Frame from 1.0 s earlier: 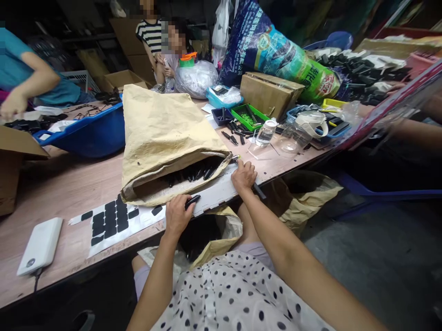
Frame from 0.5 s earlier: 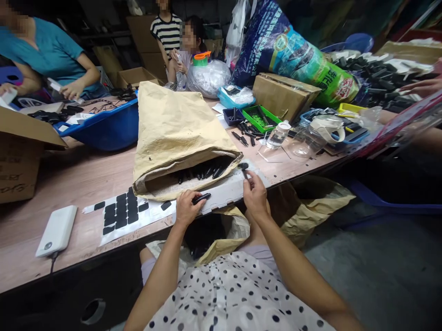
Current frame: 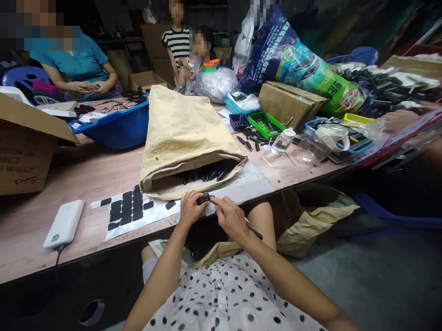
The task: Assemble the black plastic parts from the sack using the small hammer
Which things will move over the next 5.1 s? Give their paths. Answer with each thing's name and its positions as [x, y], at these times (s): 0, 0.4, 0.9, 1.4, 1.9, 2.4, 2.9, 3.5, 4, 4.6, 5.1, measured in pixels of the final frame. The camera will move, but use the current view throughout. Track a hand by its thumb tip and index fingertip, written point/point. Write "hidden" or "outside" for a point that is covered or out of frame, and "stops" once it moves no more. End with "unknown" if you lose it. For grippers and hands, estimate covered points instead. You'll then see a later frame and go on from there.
small hammer: [224, 210] [230, 206] [259, 182] [258, 182] [255, 183] [256, 183] [249, 184] [227, 207] [257, 182] stops
black plastic part: [202, 199] [205, 199] [205, 201] [209, 228] hidden hidden hidden hidden hidden hidden hidden
black plastic part: hidden hidden hidden hidden hidden [204, 198] [205, 198] [205, 198] [206, 199] [213, 225] hidden
left hand: [206, 201]/[206, 199] [206, 201]/[206, 199] [206, 201]/[206, 198] [213, 228]/[213, 221] [213, 172]/[210, 172] [207, 199]/[205, 199] [206, 201]/[207, 198] [207, 201]/[208, 198] [206, 202]/[207, 199] [212, 226]/[213, 221] [185, 178]/[183, 178]
right hand: [219, 205]/[208, 196] [225, 201]/[216, 192] [254, 176]/[250, 168] [252, 176]/[249, 168] [249, 176]/[247, 168] [250, 176]/[248, 168] [246, 182]/[241, 171] [222, 203]/[213, 194] [253, 181]/[249, 172] [252, 174]/[249, 168] [250, 175]/[247, 168]

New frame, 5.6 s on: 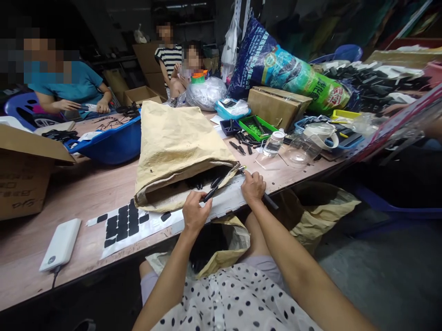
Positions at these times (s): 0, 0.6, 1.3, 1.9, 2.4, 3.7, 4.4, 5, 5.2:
small hammer: [256, 186] [255, 182] [221, 215] [248, 184] [251, 184] [248, 184] [250, 184] [244, 197] [227, 211]
black plastic part: [209, 194] [203, 204] [200, 206] [203, 207] [203, 206] hidden hidden hidden hidden
left hand: [206, 199]/[206, 197] [202, 207]/[201, 204] [203, 208]/[203, 207] [203, 209]/[202, 206] [203, 207]/[200, 207] [201, 184]/[199, 183] [197, 212]/[199, 208] [201, 210]/[202, 206] [201, 210]/[202, 206]
right hand: [246, 178]/[242, 172] [252, 178]/[250, 169] [216, 210]/[205, 203] [244, 180]/[239, 169] [245, 177]/[242, 170] [242, 178]/[240, 170] [243, 176]/[241, 170] [239, 194]/[234, 185] [221, 209]/[212, 200]

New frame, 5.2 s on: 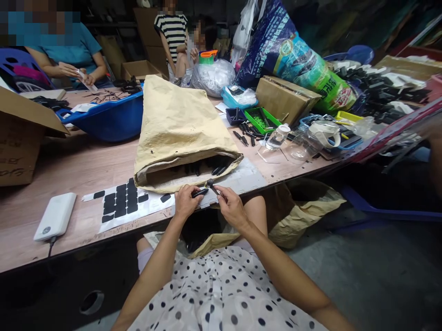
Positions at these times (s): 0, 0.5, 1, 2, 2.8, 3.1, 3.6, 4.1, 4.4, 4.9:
small hammer: [225, 199] [226, 200] [223, 203] [222, 204] [249, 182] [259, 178] [258, 178] [258, 178] [259, 177] [226, 195]
left hand: [199, 196]/[200, 192] [201, 196]/[202, 193] [202, 196]/[203, 193] [202, 197]/[203, 194] [203, 198]/[203, 191] [202, 196]/[202, 193] [199, 200]/[199, 196] [183, 176]/[182, 177] [196, 197]/[198, 193] [199, 196]/[199, 192]
right hand: [219, 196]/[211, 187] [220, 197]/[212, 188] [219, 200]/[209, 192] [216, 200]/[205, 191] [245, 179]/[241, 170] [255, 173]/[253, 166] [254, 173]/[252, 166] [253, 173]/[252, 167] [255, 173]/[253, 166] [223, 193]/[217, 184]

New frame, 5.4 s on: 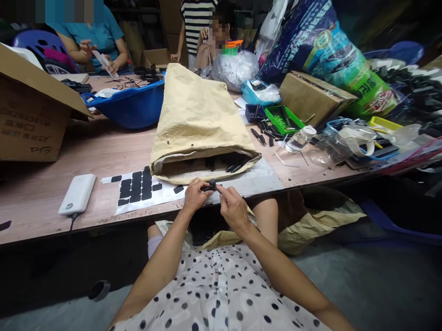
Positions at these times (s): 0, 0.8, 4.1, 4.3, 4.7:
small hammer: [227, 200] [272, 178] [265, 179] stops
left hand: [209, 190]/[209, 189] [210, 190]/[210, 186] [208, 166]/[203, 163] [203, 150]/[193, 145] [205, 144]/[198, 132]
right hand: [223, 194]/[213, 185] [268, 176]/[267, 166] [261, 172]/[259, 164] [260, 173]/[259, 165] [258, 175]/[258, 166]

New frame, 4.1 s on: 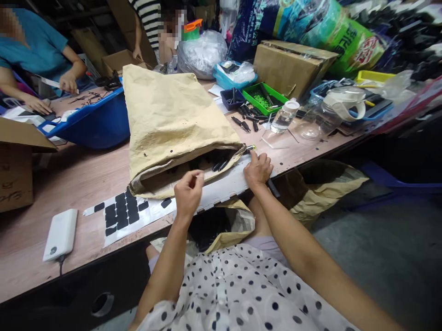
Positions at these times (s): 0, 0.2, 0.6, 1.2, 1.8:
left hand: [194, 170]/[190, 168] [187, 154]/[176, 150] [189, 146]/[179, 136] [176, 136]/[173, 138] [170, 168]/[157, 160]
right hand: [252, 162]/[250, 153] [252, 163]/[250, 154] [251, 165]/[249, 155] [207, 142]/[202, 138] [214, 123]/[213, 122]

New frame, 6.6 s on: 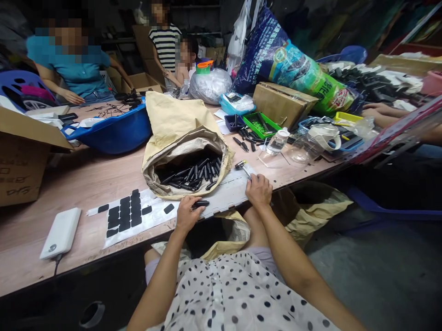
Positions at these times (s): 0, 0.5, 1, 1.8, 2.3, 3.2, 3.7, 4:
small hammer: [252, 180] [252, 180] [252, 180] [251, 180] [256, 180] [218, 216] [238, 199] [255, 183]
right hand: [249, 181]/[250, 176] [250, 181]/[250, 176] [250, 181]/[250, 177] [250, 181]/[250, 177] [254, 180]/[252, 178] [216, 216]/[205, 204] [235, 197]/[229, 187] [251, 179]/[246, 176]

